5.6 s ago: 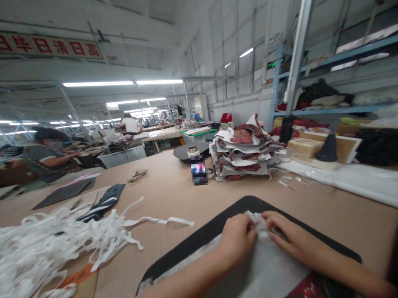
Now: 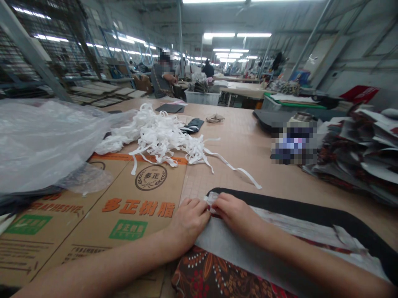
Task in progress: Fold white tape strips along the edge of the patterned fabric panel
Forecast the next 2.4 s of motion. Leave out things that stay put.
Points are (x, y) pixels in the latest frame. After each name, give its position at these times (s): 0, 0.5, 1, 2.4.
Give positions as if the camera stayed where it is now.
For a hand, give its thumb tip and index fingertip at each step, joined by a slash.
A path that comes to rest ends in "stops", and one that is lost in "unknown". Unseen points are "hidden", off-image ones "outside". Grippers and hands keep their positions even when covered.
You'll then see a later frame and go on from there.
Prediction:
patterned fabric panel with white backing: (267, 261) (291, 272) (315, 283) outside

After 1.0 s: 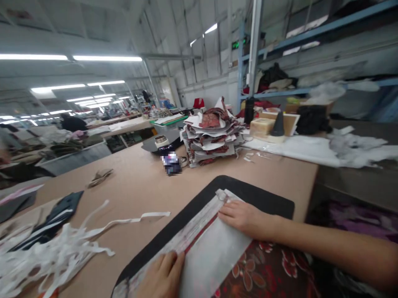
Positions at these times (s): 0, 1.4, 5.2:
patterned fabric panel with white backing: (224, 257) (239, 246) hidden
left hand: (176, 263)/(192, 246) (225, 209)/(227, 206) (129, 271)/(133, 273)
right hand: (228, 223)/(219, 221) (224, 195)/(225, 194) (127, 258)/(126, 260)

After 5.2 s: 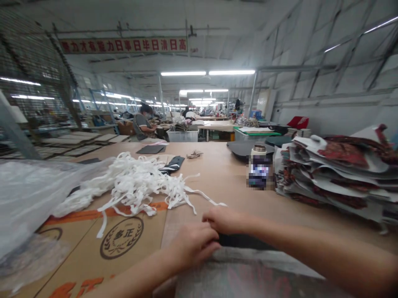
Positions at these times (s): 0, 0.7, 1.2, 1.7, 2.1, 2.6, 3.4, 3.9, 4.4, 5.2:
white tape strip: (208, 199) (245, 211) (257, 207) (262, 215) (266, 197) (327, 188) (248, 205) (252, 200) (252, 195) (332, 276)
white tape strip: (208, 199) (228, 220) (246, 207) (241, 224) (233, 189) (212, 177) (233, 194) stops
left hand: (218, 239)/(216, 242) (177, 191)/(171, 182) (256, 205)/(258, 213) (264, 215)/(256, 225) (214, 169)/(212, 173) (216, 172)/(212, 169) (218, 199)/(213, 204) (202, 188)/(198, 193) (206, 191)/(203, 195) (256, 241)/(256, 241)
right hand: (210, 225)/(206, 225) (267, 197)/(268, 202) (259, 206)/(260, 207) (261, 217)/(261, 219) (278, 200)/(276, 204) (320, 184)/(323, 192) (284, 210)/(284, 217) (309, 211)/(313, 219) (315, 198)/(319, 198) (300, 199)/(296, 196)

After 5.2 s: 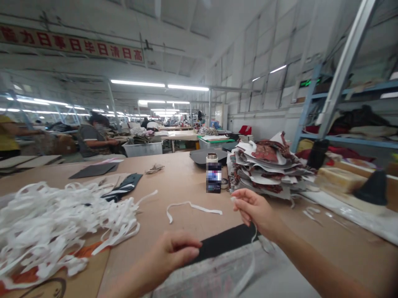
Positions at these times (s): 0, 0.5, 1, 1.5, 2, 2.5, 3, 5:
white tape strip: (252, 263) (203, 250) (202, 291) (213, 291) (212, 289) (214, 285) (219, 276) (227, 279)
left hand: (199, 254)/(202, 253) (178, 246)/(176, 254) outside outside outside outside outside/(218, 287) unknown
right hand: (233, 200)/(232, 197) (230, 255)/(220, 246) (241, 262)/(244, 275) (246, 276)/(246, 277) (246, 275)/(245, 278) (242, 267)/(243, 275) (242, 266)/(241, 272) (288, 265)/(279, 267)

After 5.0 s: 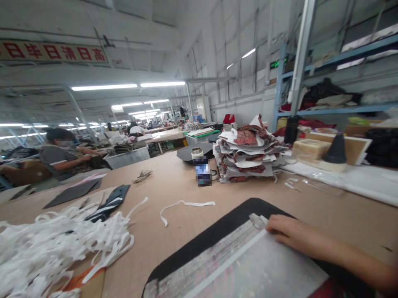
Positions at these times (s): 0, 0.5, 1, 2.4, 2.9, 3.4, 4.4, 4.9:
patterned fabric panel with white backing: (255, 269) (268, 272) (267, 273) (240, 262) (226, 271) (224, 289) outside outside
right hand: (277, 234)/(269, 239) (283, 238)/(278, 239) (272, 233)/(259, 231) outside outside outside outside outside

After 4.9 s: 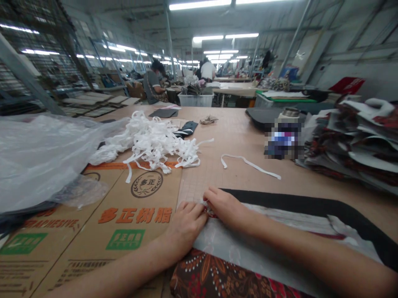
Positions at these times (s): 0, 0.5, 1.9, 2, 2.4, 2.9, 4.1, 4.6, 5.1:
patterned fabric panel with white backing: (261, 258) (297, 271) (326, 289) (324, 288) (326, 290) (311, 265) hidden hidden hidden
white tape strip: (248, 162) (248, 162) (248, 162) (248, 162) (248, 162) (248, 162) (255, 167) (254, 184) (252, 184)
right hand: (210, 204)/(206, 206) (337, 252)/(316, 240) (349, 235)/(344, 235) (349, 234)/(345, 235) (345, 228)/(344, 227) (348, 217)/(344, 222) (288, 189)/(282, 186) (266, 208)/(260, 209) (307, 199)/(297, 202)

